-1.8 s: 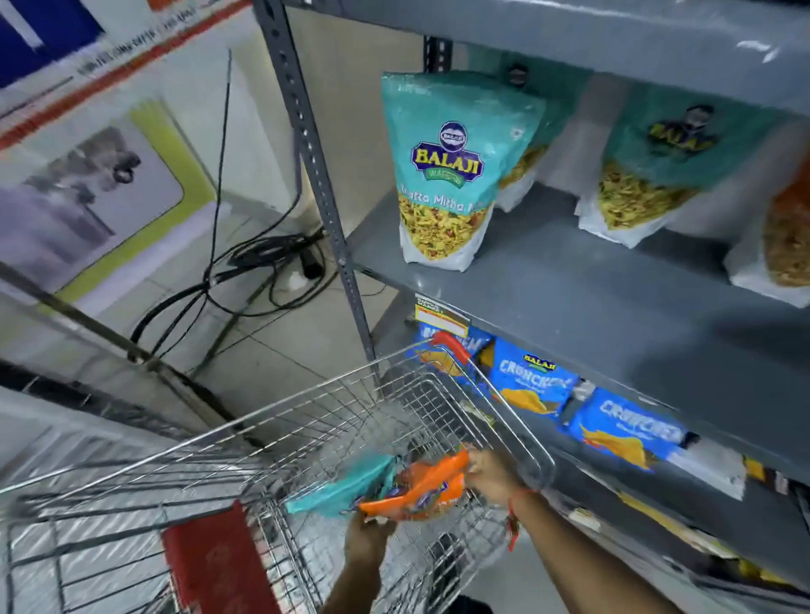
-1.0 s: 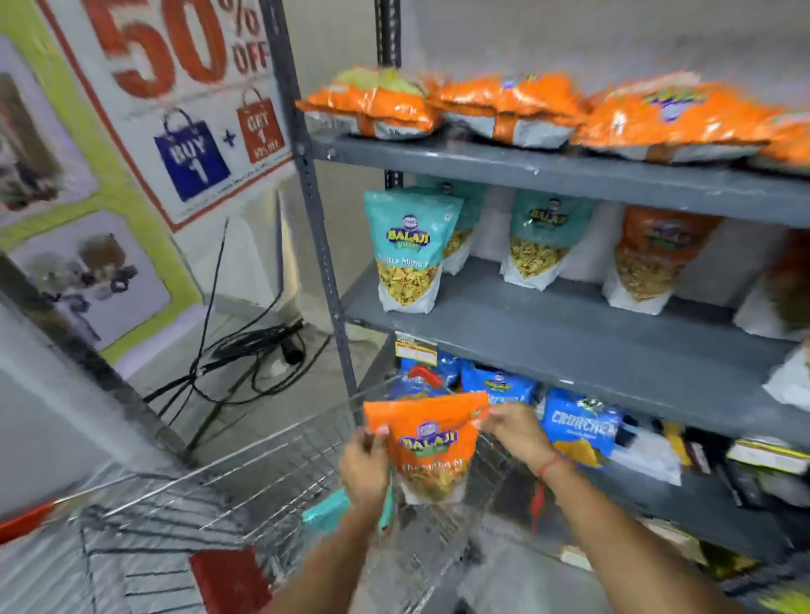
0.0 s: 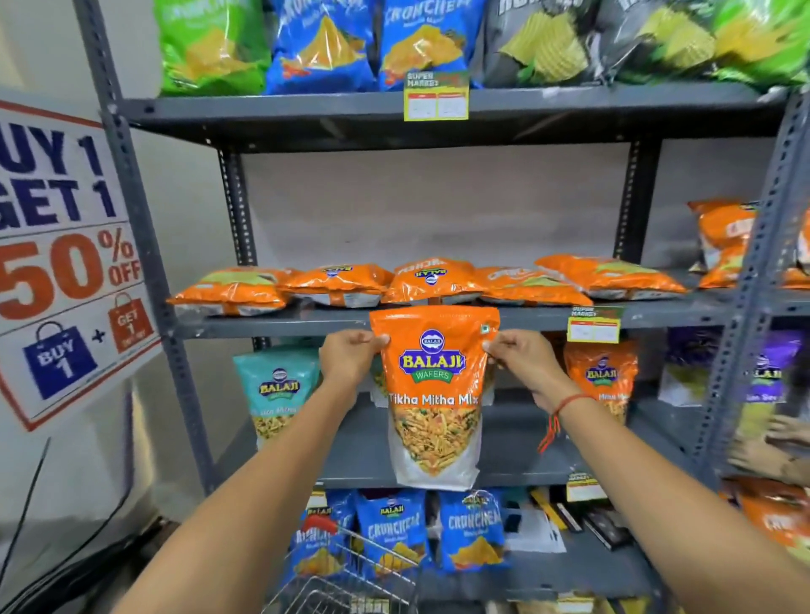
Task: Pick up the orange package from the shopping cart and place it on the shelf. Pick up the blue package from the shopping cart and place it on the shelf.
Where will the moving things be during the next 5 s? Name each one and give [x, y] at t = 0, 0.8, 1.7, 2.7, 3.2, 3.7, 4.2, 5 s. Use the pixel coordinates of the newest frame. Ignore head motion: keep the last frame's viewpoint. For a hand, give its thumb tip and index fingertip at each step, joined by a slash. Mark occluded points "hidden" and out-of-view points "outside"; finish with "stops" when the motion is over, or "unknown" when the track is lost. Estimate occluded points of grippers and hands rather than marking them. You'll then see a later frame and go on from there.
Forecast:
orange Balaji Tikha Mitha Mix pouch: [434, 394] [495, 394] stops
teal Balaji Khatta Mitha pouch: outside outside outside outside outside [323, 407] [357, 396] [383, 391]
left hand: [389, 334]/[384, 347] [471, 361]/[469, 370] [343, 403]/[334, 406] outside outside [263, 373]/[267, 378] [301, 349]/[302, 352] [350, 371]/[350, 374]
right hand: [484, 343]/[485, 355] [531, 366]/[533, 379] [419, 382]/[422, 377] outside [302, 596]/[314, 598] [370, 370]/[374, 376] [400, 351]/[403, 362] [413, 369]/[418, 380]

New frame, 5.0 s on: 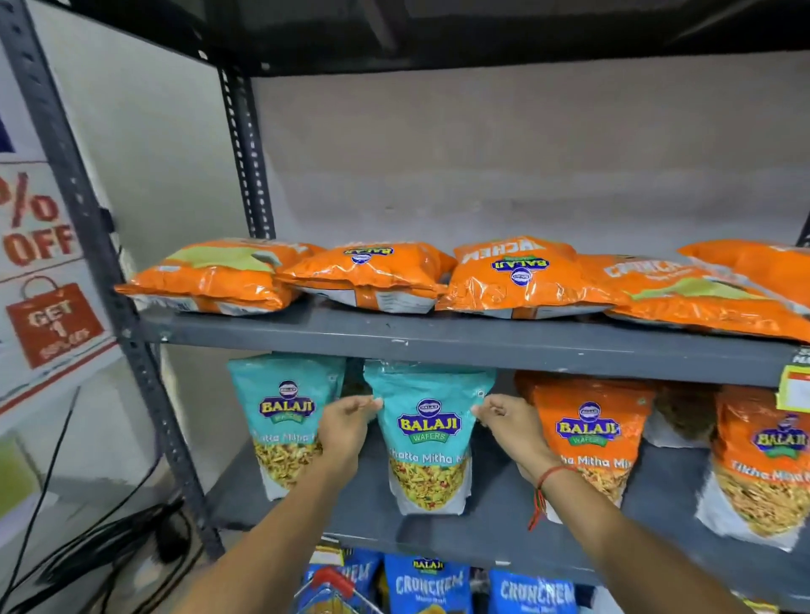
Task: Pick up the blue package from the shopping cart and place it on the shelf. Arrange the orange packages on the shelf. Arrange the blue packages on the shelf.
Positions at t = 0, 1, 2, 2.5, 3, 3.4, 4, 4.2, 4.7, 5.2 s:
orange Balaji Tikha Mitha Mix pouch: [587, 441] [587, 441] [587, 441] [574, 453] [579, 442] stops
orange Balaji Tikha Mitha Mix pouch: [763, 466] [763, 466] [763, 466] [763, 466] [763, 466] [763, 466] [780, 469] [783, 466] [783, 466] hidden
left hand: [381, 402]/[381, 405] [417, 491]/[403, 464] [559, 525]/[529, 491] [558, 506]/[538, 482] [626, 524]/[608, 505] [743, 544]/[702, 510] [749, 534]/[712, 503] [721, 545]/[674, 510] [414, 580]/[379, 543] [288, 506]/[263, 493]
right hand: [474, 406]/[481, 424] [449, 501]/[456, 482] [620, 530]/[638, 506] [595, 521]/[597, 491] [687, 555]/[707, 520] [796, 553]/outside [785, 540]/[804, 507] [782, 548]/outside [515, 570]/[535, 529] [336, 505]/[350, 472]

